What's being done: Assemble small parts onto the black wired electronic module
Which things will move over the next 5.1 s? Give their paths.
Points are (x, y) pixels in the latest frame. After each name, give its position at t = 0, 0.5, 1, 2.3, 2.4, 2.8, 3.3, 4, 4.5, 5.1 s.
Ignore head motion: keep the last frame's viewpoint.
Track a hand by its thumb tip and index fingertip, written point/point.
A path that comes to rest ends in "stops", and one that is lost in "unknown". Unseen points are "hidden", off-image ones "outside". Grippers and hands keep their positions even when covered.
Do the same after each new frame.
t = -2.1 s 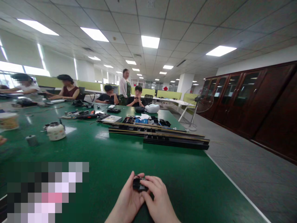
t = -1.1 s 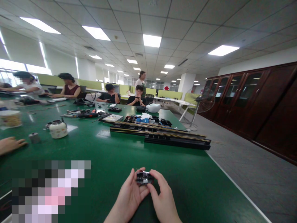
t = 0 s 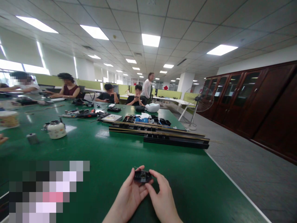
black wired electronic module: (142, 177) (141, 177) (142, 179) (138, 178) (138, 177) (138, 178) (140, 180) (141, 182) (141, 186) (140, 193)
small gray metal part: (143, 180) (143, 180) (145, 183) (159, 173) (160, 172) (157, 172) (145, 181) (143, 186) (144, 191) (142, 195)
left hand: (138, 170)/(142, 167) (138, 171)/(144, 168) (138, 170)/(146, 170) (134, 168)/(140, 169) (134, 169)/(140, 170) (135, 168)/(140, 169) (136, 170)/(142, 171) (140, 173)/(144, 174) (142, 191)/(142, 171) (137, 197)/(141, 184)
right hand: (150, 184)/(149, 172) (148, 186)/(146, 175) (148, 186)/(145, 180) (160, 176)/(158, 170) (161, 176)/(159, 169) (158, 176)/(157, 170) (147, 185)/(143, 179) (145, 191)/(140, 184) (148, 194)/(143, 186) (145, 203)/(140, 189)

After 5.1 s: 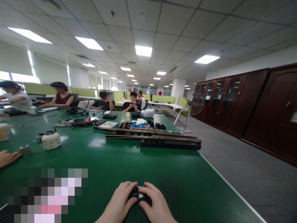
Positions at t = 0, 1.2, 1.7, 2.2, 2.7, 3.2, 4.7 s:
small gray metal part: (141, 196) (153, 181) (162, 175) (142, 192) stops
left hand: (136, 197)/(139, 185) (130, 197)/(136, 182) stops
right hand: (144, 203)/(139, 190) (154, 184)/(152, 179) (162, 177)/(161, 171) (142, 196)/(139, 190) (143, 198)/(139, 193) (142, 197)/(138, 193) (147, 197)/(141, 187)

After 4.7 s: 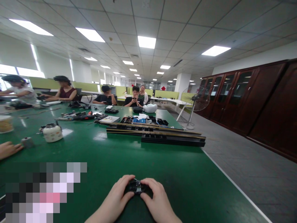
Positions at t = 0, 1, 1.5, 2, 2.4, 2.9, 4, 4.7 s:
small gray metal part: (139, 190) (139, 192) (144, 184) (150, 180) (151, 178) (144, 186) (138, 191) (138, 190)
right hand: (145, 194)/(140, 184) (142, 196)/(138, 191) (147, 188)/(144, 182) (151, 183)/(148, 177) (152, 180)/(150, 173) (146, 189)/(144, 185) (140, 194)/(137, 190) (141, 194)/(138, 188)

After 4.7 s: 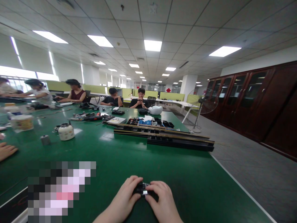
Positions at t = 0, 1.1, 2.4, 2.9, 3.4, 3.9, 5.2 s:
small gray metal part: (145, 193) (146, 194) (145, 193) (145, 194) (146, 195) (146, 195) (164, 178)
right hand: (148, 197)/(145, 190) (148, 198)/(145, 194) (151, 198)/(146, 188) (148, 200)/(145, 191) (148, 199)/(145, 193) (148, 198)/(145, 192) (164, 180)/(163, 174)

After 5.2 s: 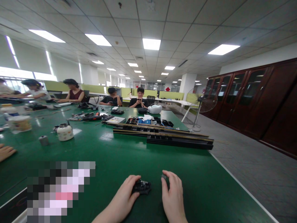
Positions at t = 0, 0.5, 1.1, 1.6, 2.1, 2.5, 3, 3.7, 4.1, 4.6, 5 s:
small gray metal part: (164, 177) (148, 188) (145, 194) (146, 194) (145, 192) (145, 190) (145, 189) (146, 190) (144, 188) (145, 191) (144, 191)
left hand: (135, 193)/(142, 179) (136, 194)/(143, 180) (136, 196)/(144, 184) (137, 195)/(144, 184) (137, 194)/(143, 180) (138, 193)/(142, 179) (139, 191)/(142, 177) (142, 192)/(142, 178) (141, 188)/(141, 176) (144, 195)/(143, 178) (144, 194)/(144, 182)
right hand: (163, 178)/(163, 173) (149, 191)/(148, 188) (147, 197)/(143, 191) (147, 198)/(144, 191) (149, 197)/(145, 189) (149, 197)/(145, 186) (148, 196)/(146, 186) (149, 195)/(146, 185) (150, 194)/(148, 178) (149, 194)/(149, 178) (149, 196)/(148, 179)

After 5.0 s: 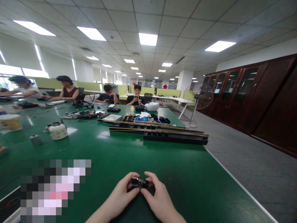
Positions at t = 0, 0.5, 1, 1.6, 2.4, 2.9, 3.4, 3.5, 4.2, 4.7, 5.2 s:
black wired electronic module: (140, 183) (140, 182) (137, 185) (137, 186) (136, 187) (135, 188) (135, 188) (135, 188) (135, 187) (134, 182) (132, 178)
small gray metal part: (140, 186) (140, 185) (137, 188) (138, 188) (139, 190) (138, 191) (138, 191) (138, 192) (138, 191) (147, 178) (161, 170)
left hand: (139, 189)/(140, 178) (136, 179)/(140, 174) (130, 172)/(142, 174) (133, 173)/(141, 178) (134, 175)/(140, 179) (134, 175)/(141, 177) (134, 174)/(140, 178) (133, 174)/(141, 178) (133, 173)/(139, 176) (130, 171)/(137, 174) (128, 169)/(135, 173)
right hand: (144, 191)/(144, 174) (143, 190)/(142, 177) (143, 195)/(139, 180) (143, 195)/(137, 188) (143, 196)/(137, 187) (144, 196)/(138, 189) (144, 197)/(137, 191) (143, 196)/(137, 191) (142, 193)/(138, 190) (148, 182)/(147, 177) (160, 173)/(161, 165)

